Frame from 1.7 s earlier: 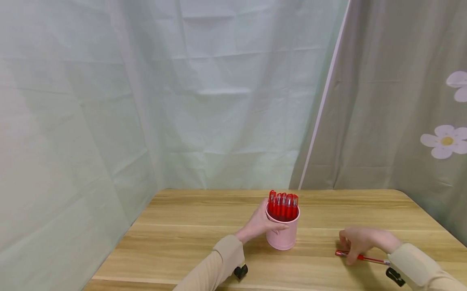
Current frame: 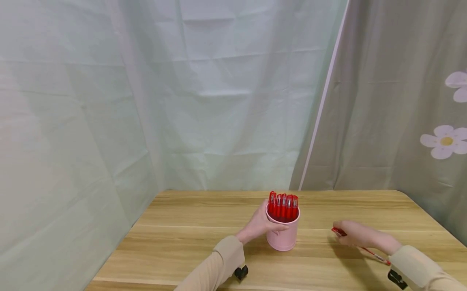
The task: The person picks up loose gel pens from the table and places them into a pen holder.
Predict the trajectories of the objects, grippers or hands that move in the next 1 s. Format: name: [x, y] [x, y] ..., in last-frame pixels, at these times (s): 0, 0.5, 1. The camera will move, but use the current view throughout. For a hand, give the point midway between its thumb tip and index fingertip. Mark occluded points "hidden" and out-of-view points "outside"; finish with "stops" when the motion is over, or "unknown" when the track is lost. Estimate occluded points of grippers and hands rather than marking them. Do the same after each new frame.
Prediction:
red gel pen: [360, 247] [352, 234] [340, 218]
right hand: [331, 240] [325, 226] [319, 209]

